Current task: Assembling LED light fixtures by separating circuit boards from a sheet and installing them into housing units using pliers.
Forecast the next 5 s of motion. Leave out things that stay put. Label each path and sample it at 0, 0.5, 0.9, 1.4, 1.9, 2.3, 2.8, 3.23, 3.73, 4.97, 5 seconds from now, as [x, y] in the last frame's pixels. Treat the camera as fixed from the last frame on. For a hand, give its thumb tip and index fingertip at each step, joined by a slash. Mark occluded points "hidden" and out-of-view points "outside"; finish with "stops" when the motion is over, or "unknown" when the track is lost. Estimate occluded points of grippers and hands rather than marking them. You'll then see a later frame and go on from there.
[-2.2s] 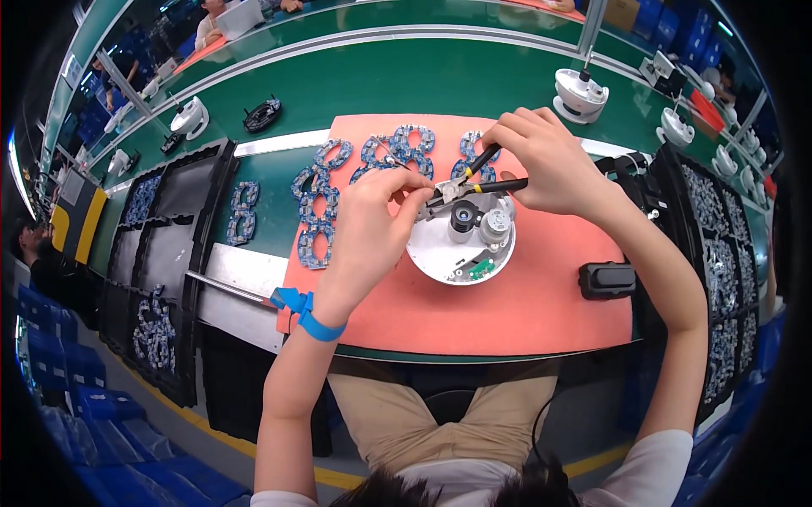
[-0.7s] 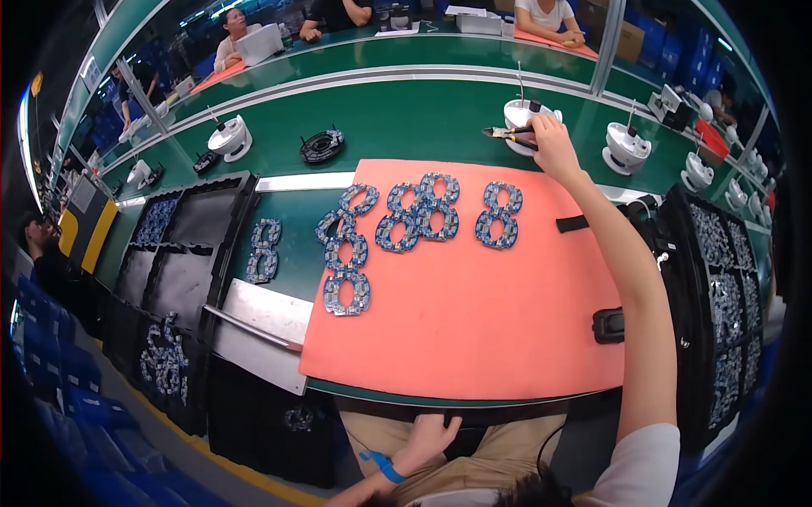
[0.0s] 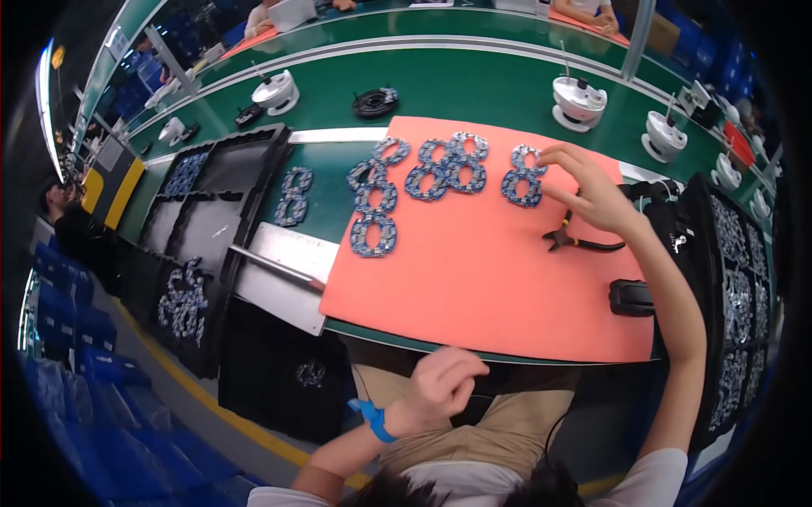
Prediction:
sheet of blue circuit boards: [184, 174] [184, 174] [184, 174] [184, 174] [187, 174] [174, 150] [130, 174] [222, 256] [413, 242] [535, 314] [540, 309]
blue figure-eight circuit board: [373, 218] [373, 218] [371, 220] [373, 221] [378, 222] [376, 220] [337, 198] [328, 134] stops
small black rectangular device: [632, 298] [632, 298] [632, 298] [632, 298] [632, 298] [632, 298] [632, 298] [632, 298] [656, 297] [638, 298] [638, 298]
left hand: [464, 367]/[477, 363] [430, 285]/[415, 260] [413, 298]/[408, 281] [183, 184]/[184, 182] [204, 182]/[192, 184] [158, 157]/[155, 169] [95, 260]/[105, 248] [179, 343]/[193, 340] [321, 298]/[338, 287] [533, 221]/[534, 250] [529, 216]/[532, 244]
right hand: [543, 196]/[541, 171] [397, 237]/[378, 226] [407, 240]/[383, 228] [408, 245]/[387, 228] [413, 252]/[388, 233] [403, 259]/[384, 235] [363, 245]/[361, 228] [344, 202]/[344, 185] [600, 300]/[599, 286] [584, 186]/[590, 172] [578, 183]/[584, 170]

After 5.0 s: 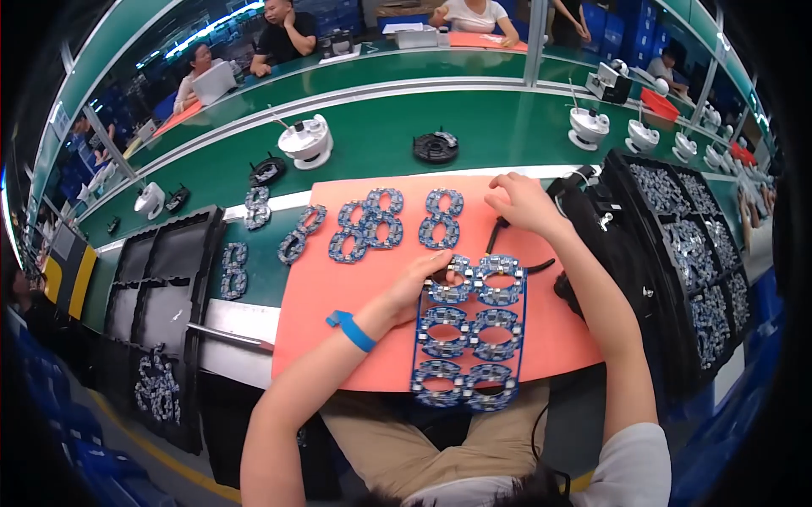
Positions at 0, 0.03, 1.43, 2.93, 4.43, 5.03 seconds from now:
pliers with black and yellow handles: [505, 264] [505, 264] [491, 238] [490, 224] [488, 353] [498, 242]
round white housing unit: [306, 139] [306, 139] [306, 139] [306, 139] [469, 269] [476, 290]
sheet of blue circuit boards: [468, 332] [471, 327] [476, 306] [354, 321] [336, 316] [336, 316]
left hand: [444, 251]/[451, 276] [440, 248]/[448, 272] [439, 233]/[449, 258] [297, 285]/[281, 272] [411, 339]/[403, 319] [444, 304]/[435, 293]
right hand: [491, 205]/[496, 190] [485, 204]/[491, 189] [479, 227]/[481, 224] [513, 236]/[518, 210] [517, 308]/[498, 295] [532, 230]/[526, 194]

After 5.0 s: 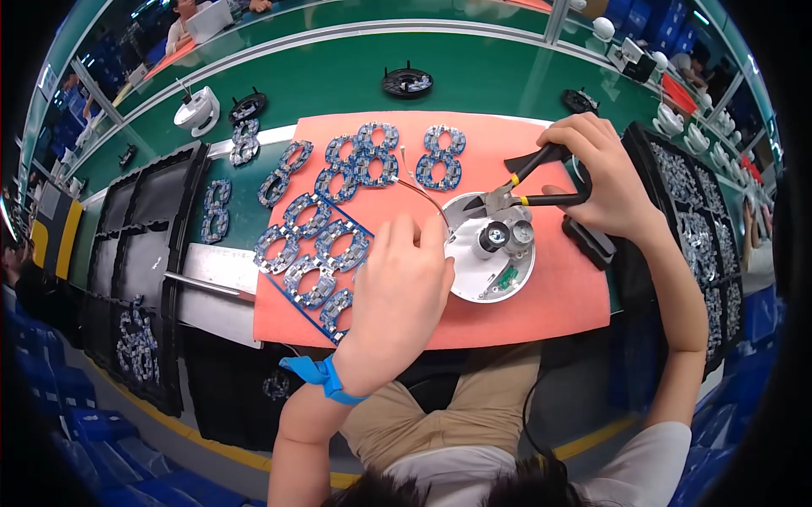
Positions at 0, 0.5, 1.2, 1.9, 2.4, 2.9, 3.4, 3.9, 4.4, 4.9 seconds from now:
pliers with black and yellow handles: [515, 194] [494, 197] [488, 204] [541, 303] [483, 346] [427, 91] [319, 103] [272, 118] [458, 338] [503, 203]
round white housing unit: [486, 247] [482, 247] [481, 249] [485, 248] [479, 244] [444, 50] [577, 80] stops
round white housing unit: [197, 110] [197, 110] [197, 110] [197, 110] [197, 110] [197, 110] [197, 110] [248, 78] [424, 198] [447, 251]
left hand: [445, 259]/[435, 245] [422, 239]/[409, 235] [431, 221]/[421, 219] [429, 381]/[425, 375] [435, 362]/[423, 344] [458, 388]/[459, 375] [439, 385]/[438, 377] [440, 358]/[437, 355] [409, 355]/[412, 356] [423, 252]/[410, 227]
right hand: [554, 187]/[553, 145] [544, 176]/[533, 139] [533, 188]/[526, 152] [544, 281]/[549, 252] [512, 300]/[502, 296] [458, 80]/[447, 67] [349, 89]/[340, 73] [295, 92]/[288, 86] [477, 267]/[461, 257] [552, 177]/[539, 149]

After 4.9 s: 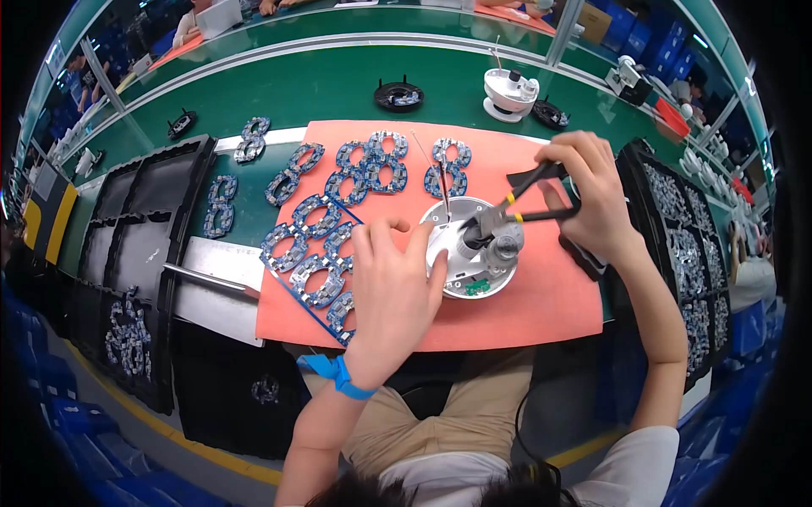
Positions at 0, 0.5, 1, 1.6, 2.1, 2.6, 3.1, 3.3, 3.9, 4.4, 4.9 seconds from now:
pliers with black and yellow handles: [507, 213] [484, 197] [544, 220] [482, 353] [509, 127] [513, 126] [511, 161] [501, 158] [504, 166] stops
round white housing unit: [469, 247] [470, 248] [473, 246] [465, 238] [530, 88] [523, 94] [549, 105] stops
sheet of blue circuit boards: [320, 264] [320, 264] [320, 264] [320, 264] [320, 264] [320, 264] [320, 264] [337, 266] [348, 265] [447, 207] [450, 241]
left hand: [434, 254]/[423, 230] [424, 220]/[419, 218] [417, 305]/[415, 304] [421, 367]/[416, 350] [417, 380]/[409, 362] [426, 401]/[430, 396] [345, 295]/[291, 263] [330, 293]/[284, 263] [282, 264]/[288, 243] [416, 164]/[443, 159] [400, 164]/[438, 172]
right hand: [554, 190]/[545, 163] [538, 168]/[520, 146] [549, 210]/[555, 188] [502, 295]/[499, 288] [545, 121]/[535, 105] [537, 139]/[539, 115] [514, 183]/[541, 155] [483, 184]/[499, 159] [446, 195]/[449, 175] [490, 154]/[473, 164] [472, 170]/[465, 168]

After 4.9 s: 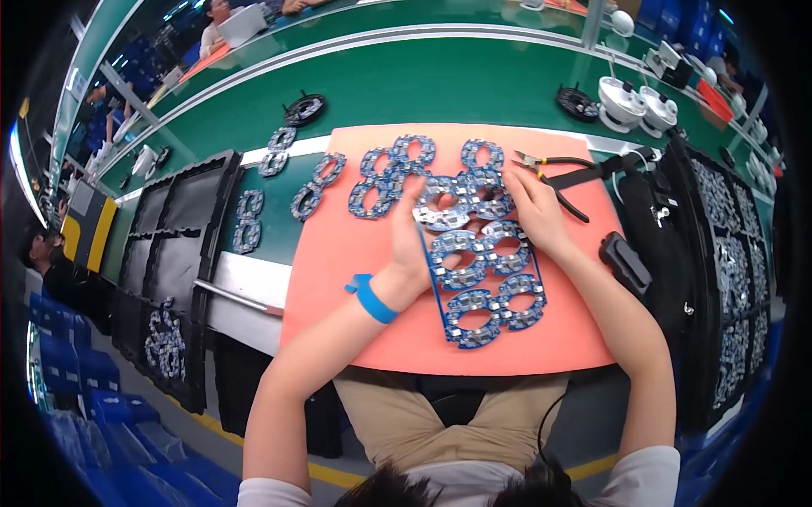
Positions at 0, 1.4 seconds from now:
sheet of blue circuit boards: [480, 257] [486, 276]
blue figure-eight circuit board: [277, 151] [269, 179]
left hand: [424, 175]/[466, 182] [432, 201]/[473, 188]
right hand: [506, 176]/[500, 172] [270, 190]/[273, 169]

